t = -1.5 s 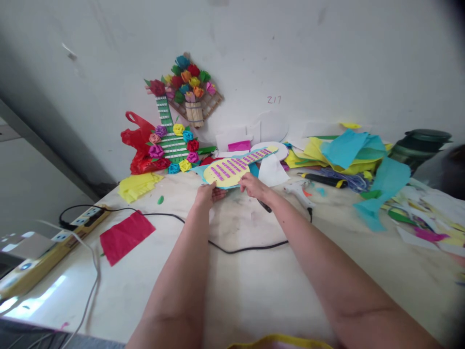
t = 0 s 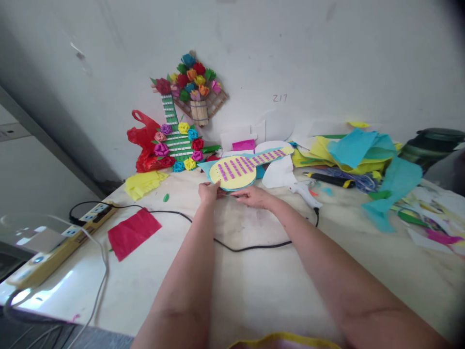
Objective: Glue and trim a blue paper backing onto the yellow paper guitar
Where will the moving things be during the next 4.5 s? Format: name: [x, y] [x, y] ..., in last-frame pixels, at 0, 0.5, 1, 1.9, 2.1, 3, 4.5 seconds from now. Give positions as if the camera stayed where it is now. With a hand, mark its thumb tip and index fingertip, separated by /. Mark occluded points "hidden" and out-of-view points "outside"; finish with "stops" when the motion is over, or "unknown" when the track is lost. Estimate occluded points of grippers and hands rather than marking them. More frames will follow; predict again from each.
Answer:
black-handled scissors: [242, 196] [243, 192] [242, 191] [243, 190] [243, 190] [241, 188] [246, 185]
left hand: [221, 181]/[213, 181] [222, 182]/[222, 177] [224, 185]/[226, 179] stops
right hand: [238, 201]/[230, 196] [240, 196]/[233, 190] [241, 195]/[235, 189] [244, 191]/[237, 184] [244, 190]/[237, 183] [243, 190]/[236, 183] [250, 186]/[243, 181]

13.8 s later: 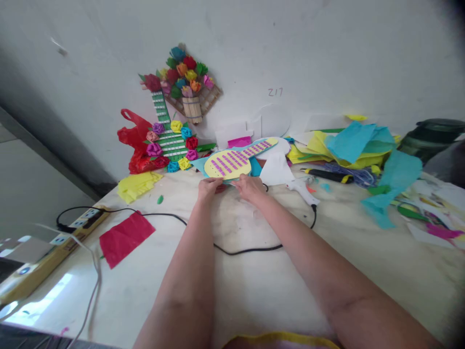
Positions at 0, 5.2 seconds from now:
black-handled scissors: [238, 185] [241, 197]

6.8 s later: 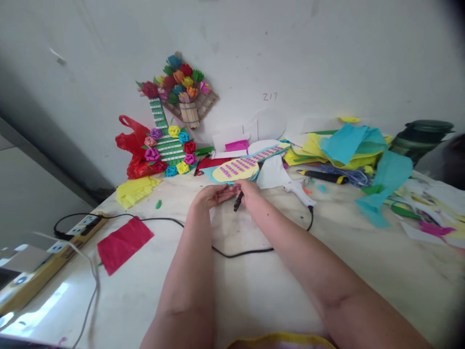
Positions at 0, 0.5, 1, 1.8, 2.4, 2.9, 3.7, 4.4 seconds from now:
black-handled scissors: [239, 198] [238, 199] [238, 200] [246, 203] [230, 191] [230, 192] [257, 176] [254, 190]
left hand: [226, 187]/[230, 185] [227, 187]/[231, 184] [226, 187]/[232, 184] [224, 186]/[228, 184] [224, 186]/[226, 183] [220, 181]/[225, 183] [218, 182]/[223, 182] [216, 179]/[216, 181]
right hand: [236, 182]/[236, 181] [235, 183]/[237, 182] [233, 184]/[234, 183] [232, 185]/[228, 179] [232, 192]/[223, 186] [231, 192]/[225, 188] [251, 171]/[251, 178] [243, 178]/[240, 179]

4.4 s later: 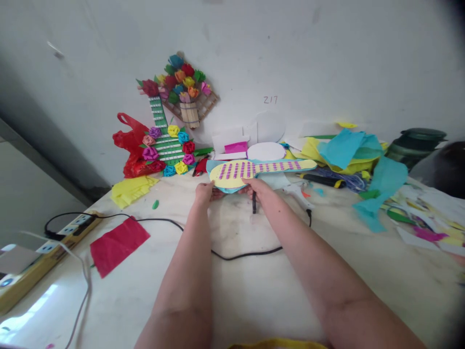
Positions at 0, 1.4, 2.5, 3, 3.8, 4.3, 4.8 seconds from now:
black-handled scissors: [254, 192] [256, 182] [262, 200] [260, 194] [258, 198] [253, 187] [251, 187]
left hand: [215, 180]/[215, 182] [225, 189]/[227, 181] [230, 188]/[232, 180] [230, 188]/[231, 179] [229, 183]/[230, 178] stops
right hand: [242, 180]/[239, 181] [249, 171]/[250, 182] [253, 201]/[257, 203] [254, 195]/[259, 197] [253, 202]/[258, 202] [249, 193]/[250, 193] [247, 191]/[250, 192]

